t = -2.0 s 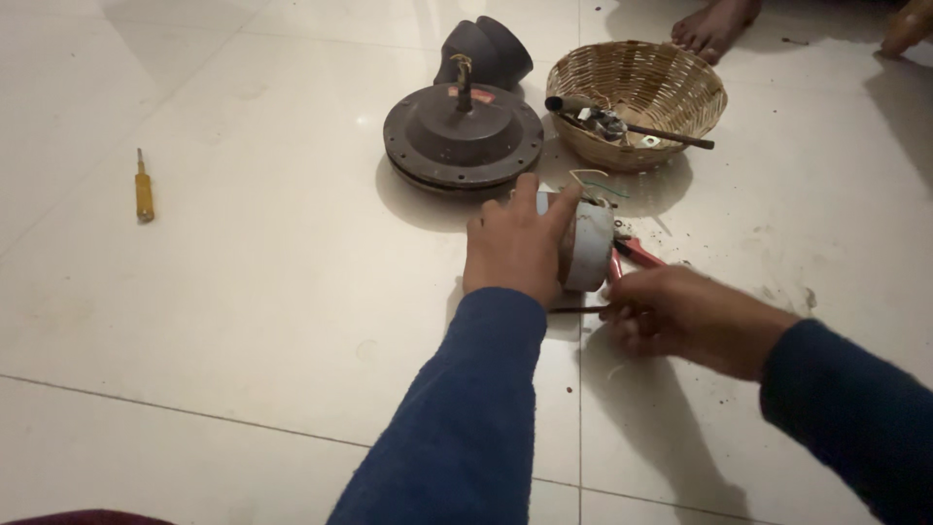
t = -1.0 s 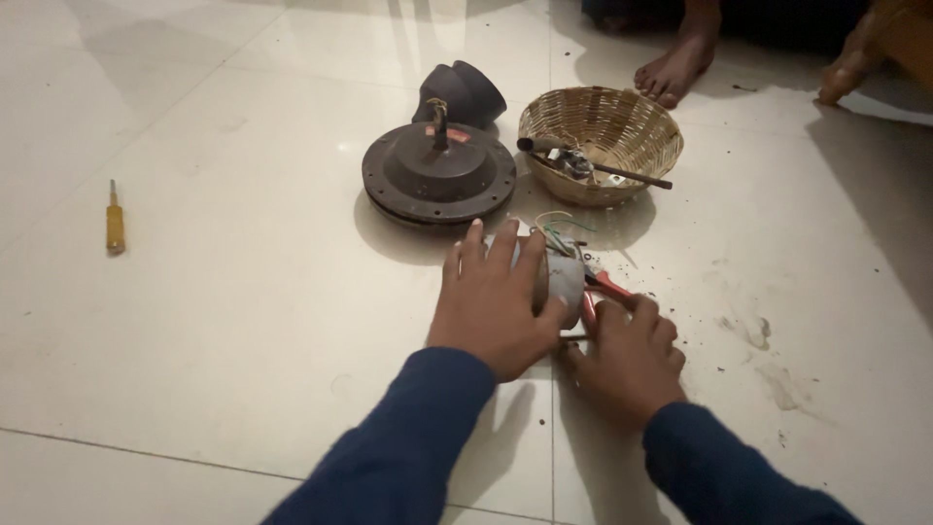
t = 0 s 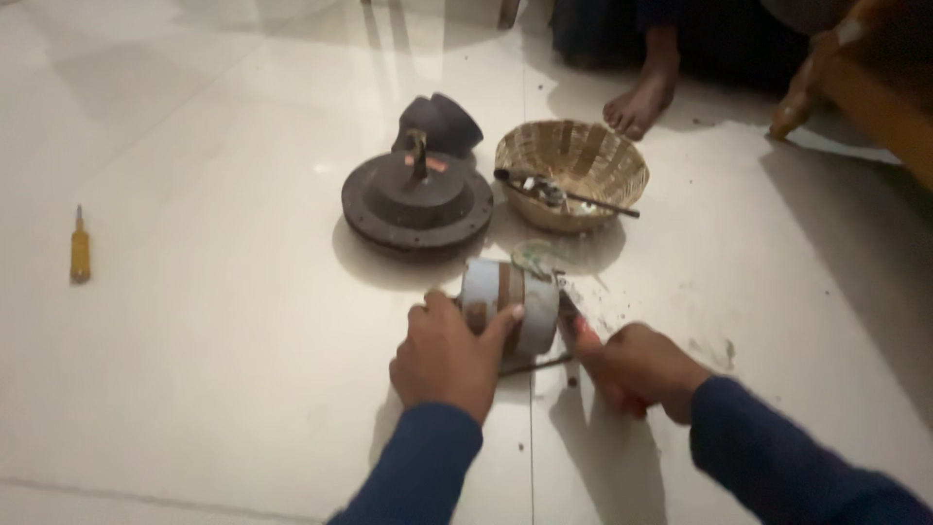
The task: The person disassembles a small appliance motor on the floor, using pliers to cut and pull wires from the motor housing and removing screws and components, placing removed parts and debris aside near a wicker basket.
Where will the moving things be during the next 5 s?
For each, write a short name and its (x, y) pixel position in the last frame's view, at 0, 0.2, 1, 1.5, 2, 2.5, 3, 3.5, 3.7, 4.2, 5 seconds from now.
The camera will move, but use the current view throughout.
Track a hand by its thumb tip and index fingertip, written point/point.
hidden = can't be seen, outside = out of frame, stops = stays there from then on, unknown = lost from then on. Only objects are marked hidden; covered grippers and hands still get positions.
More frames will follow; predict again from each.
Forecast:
grey cylindrical motor: (509, 306) (503, 308) (500, 314) (506, 313) (507, 311) (509, 311) (512, 312) (510, 305) (508, 296) (486, 295) (500, 295)
red-handled pliers: (583, 335) (596, 359) (565, 376) (593, 355) (618, 329) (594, 339) (619, 342) (610, 345) (603, 355) stops
left hand: (517, 313)/(449, 314) (501, 316)/(452, 298) (489, 322)/(456, 305) (503, 330)/(456, 297) (503, 332)/(455, 263) (505, 336)/(458, 269) (495, 330)/(465, 325) (465, 314)/(463, 310) (461, 300)/(468, 292) (464, 264)/(458, 266) (451, 253)/(450, 283)
right hand: (574, 341)/(607, 387) (599, 331)/(597, 367) (563, 401)/(578, 405) (570, 387)/(582, 388) (594, 362)/(598, 362) (591, 378)/(593, 370) (613, 375)/(624, 379) (608, 357)/(642, 342) (590, 250)/(631, 237) (482, 263)/(469, 233) (464, 250)/(479, 232)

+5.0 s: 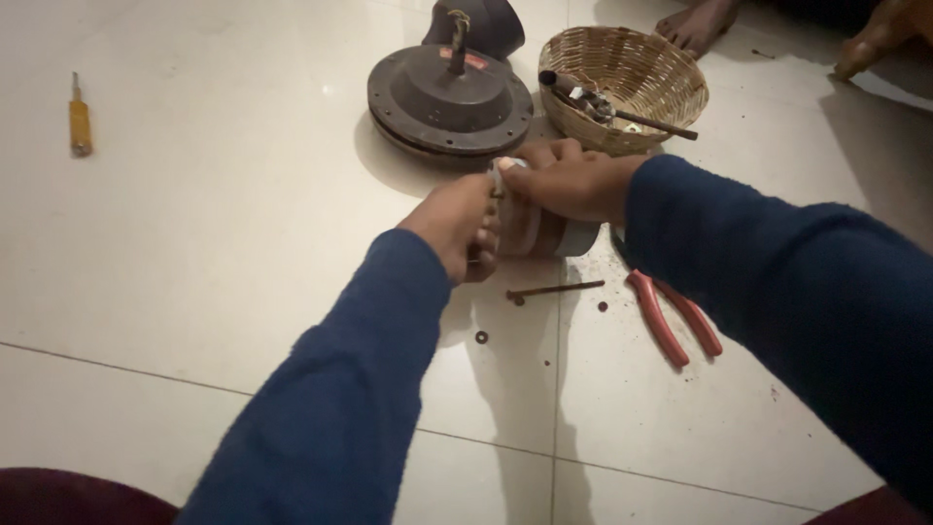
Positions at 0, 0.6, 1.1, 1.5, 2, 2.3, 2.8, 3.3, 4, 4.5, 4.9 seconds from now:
grey cylindrical motor: (539, 222) (538, 223) (537, 224) (539, 229) (536, 228) (526, 210) (559, 205) (558, 198) (548, 184) (566, 192) (567, 212)
long rusty bolt: (493, 197) (485, 193) (422, 185) (538, 329) (541, 326) (541, 326) (541, 326) hidden hidden hidden hidden
left hand: (493, 169)/(489, 201) (471, 182)/(470, 201) (385, 170)/(388, 188) (490, 305)/(473, 326) (460, 256)/(446, 292) (478, 180)/(473, 234) (543, 174)/(509, 229) (529, 167)/(517, 219) (521, 187)/(492, 195) (576, 238)/(542, 171) (600, 149)/(551, 161)
right hand: (506, 168)/(520, 152) (497, 172)/(523, 154) (498, 178)/(526, 154) (503, 185)/(528, 160) (494, 192)/(521, 165) (500, 210)/(536, 168) (494, 272)/(548, 187) (476, 283)/(537, 177) (484, 283)/(516, 191) (475, 296)/(513, 205) (517, 286)/(524, 227)

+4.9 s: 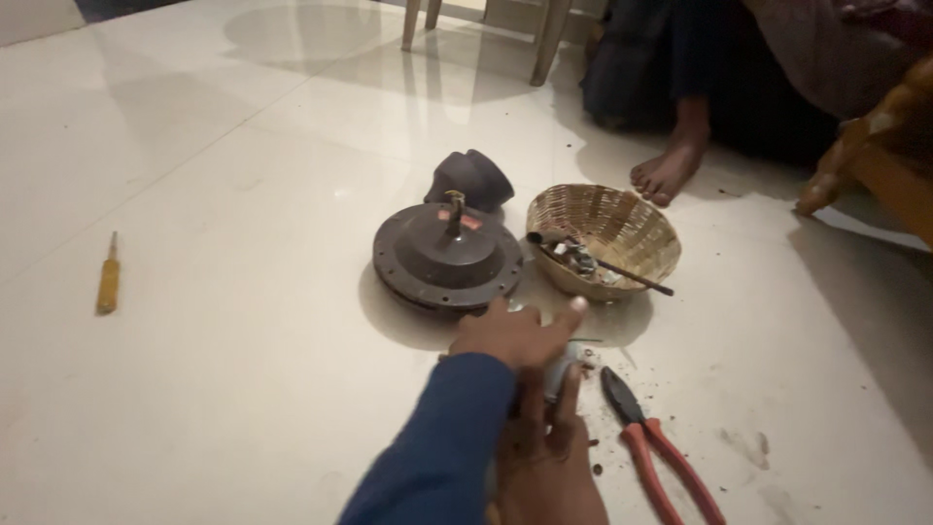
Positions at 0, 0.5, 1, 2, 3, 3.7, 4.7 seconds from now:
grey cylindrical motor: (551, 367) (537, 385) (537, 382) (538, 406) (510, 357) (514, 361) (524, 378)
red-handled pliers: (641, 432) (641, 432) (641, 432) (631, 472) (581, 402) (609, 380) (622, 441)
left hand: (577, 314)/(536, 312) (584, 380)/(546, 352) (528, 390)/(521, 360) (540, 470)/(526, 355) (527, 357)/(490, 307) (528, 370)/(502, 314) (527, 405)/(521, 319)
right hand: (506, 443)/(510, 384) (459, 499)/(482, 402) outside/(521, 475) (627, 483)/(626, 471) (593, 423)/(583, 412) (607, 421)/(592, 397) (604, 460)/(603, 468)

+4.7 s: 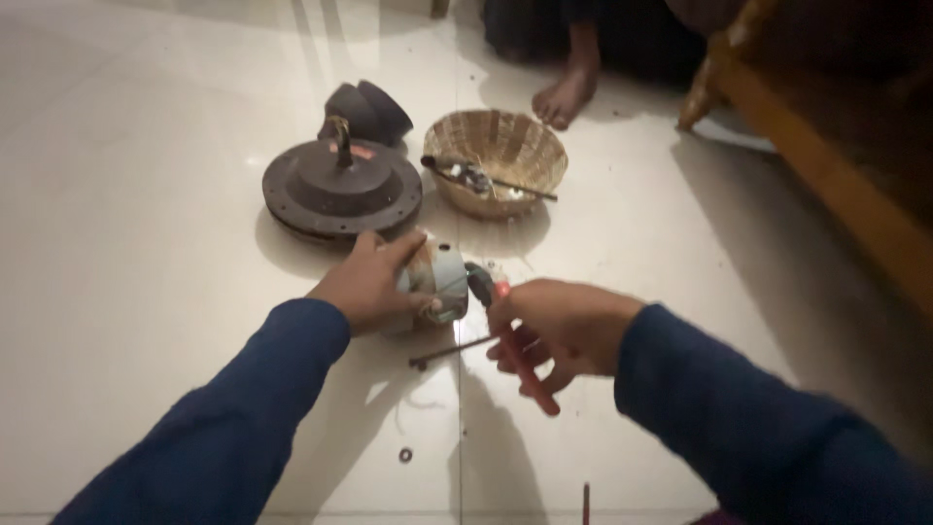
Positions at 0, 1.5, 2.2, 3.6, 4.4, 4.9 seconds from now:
grey cylindrical motor: (427, 284) (427, 304) (426, 303) (422, 301) (425, 295) (431, 288)
red-handled pliers: (503, 312) (516, 349) (500, 347) (498, 336) (497, 326) (498, 320)
left hand: (430, 306)/(420, 232) (428, 342)/(433, 259) (427, 344)/(432, 260) (429, 351)/(439, 261) (419, 303)/(421, 257) (417, 311)/(417, 252)
right hand: (490, 331)/(495, 343) (514, 394)/(501, 372) (508, 404)/(489, 375) (486, 356)/(487, 374) (480, 369)/(505, 383) (467, 360)/(499, 375)

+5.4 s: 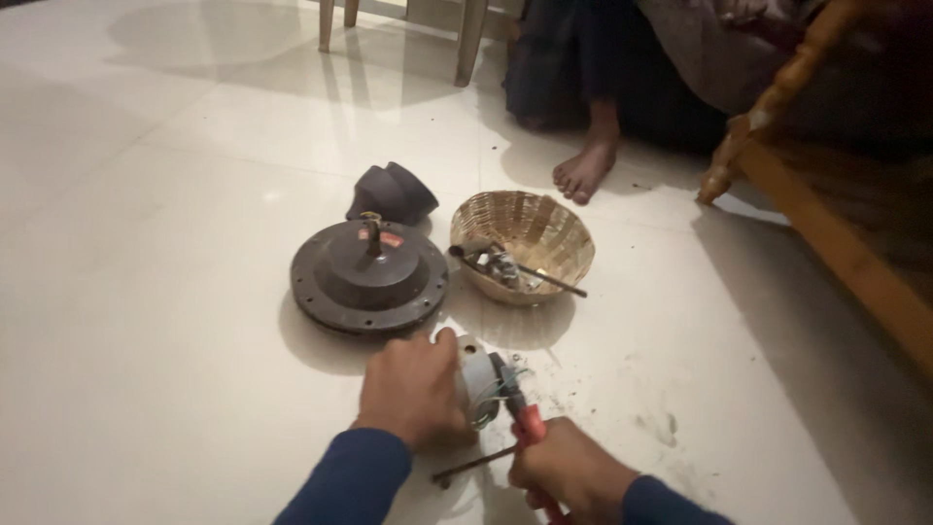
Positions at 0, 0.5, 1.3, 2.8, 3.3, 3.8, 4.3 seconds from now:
grey cylindrical motor: (464, 385) (458, 376) (452, 381) (461, 398) (462, 379) (474, 374) (478, 338)
red-handled pliers: (526, 420) (511, 410) (524, 389) (553, 427) (552, 444) (554, 425) (547, 393)
left hand: (458, 403)/(445, 356) (460, 407)/(438, 348) (457, 423)/(436, 351) (447, 420)/(446, 362) (440, 402)/(446, 344) (463, 396)/(460, 337) (473, 388)/(458, 324)
right hand: (518, 475)/(531, 471) (501, 452)/(507, 452) (548, 434)/(549, 426) (542, 480)/(563, 477) (546, 492)/(557, 499) (553, 489)/(563, 475) (544, 444)/(551, 431)

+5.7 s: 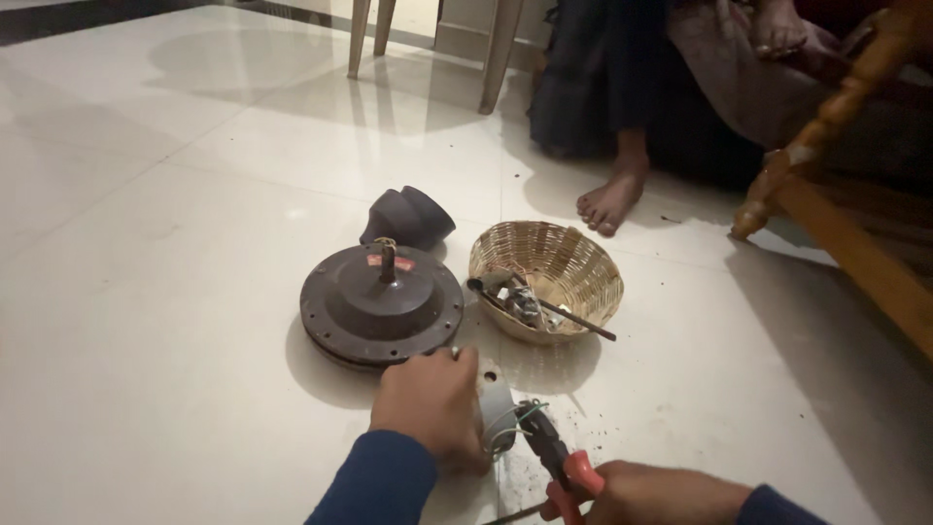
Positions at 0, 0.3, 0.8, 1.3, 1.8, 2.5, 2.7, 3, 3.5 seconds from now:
grey cylindrical motor: (481, 414) (487, 428) (485, 435) (485, 435) (484, 440) stops
red-handled pliers: (570, 475) (585, 481) (574, 483) (574, 482) (582, 485) (571, 502) (570, 504) (557, 497) (551, 506)
left hand: (479, 457)/(461, 384) (476, 468)/(460, 392) (472, 459)/(468, 389) (472, 461)/(474, 392) (470, 457)/(473, 397) (466, 458)/(473, 391) (466, 461)/(472, 393) (464, 461)/(472, 393) (455, 443)/(459, 386)
right hand: (571, 511)/(556, 517) outside/(591, 516) outside outside (598, 509)/(608, 522) outside outside outside outside

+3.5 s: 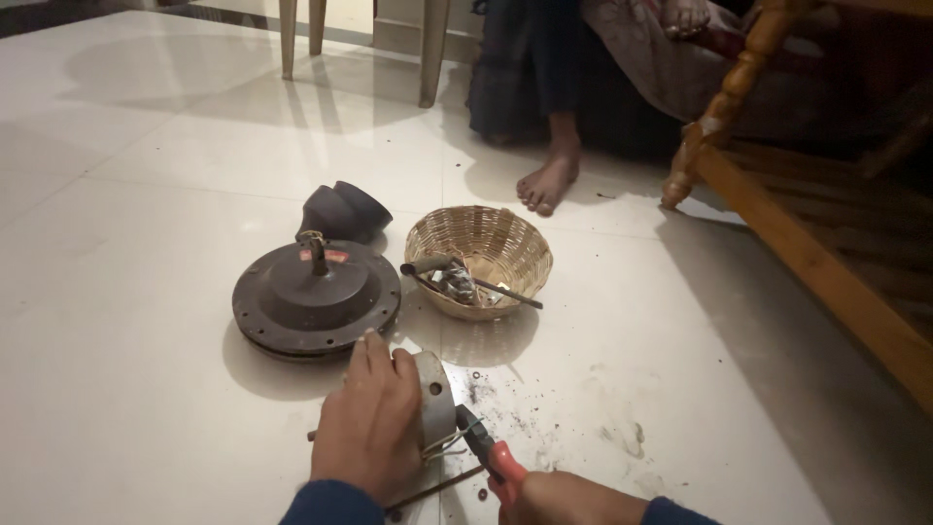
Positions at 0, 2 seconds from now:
grey cylindrical motor: (420, 408) (409, 376)
red-handled pliers: (500, 464) (474, 430)
right hand: (493, 490)/(497, 511) (465, 453)/(455, 437)

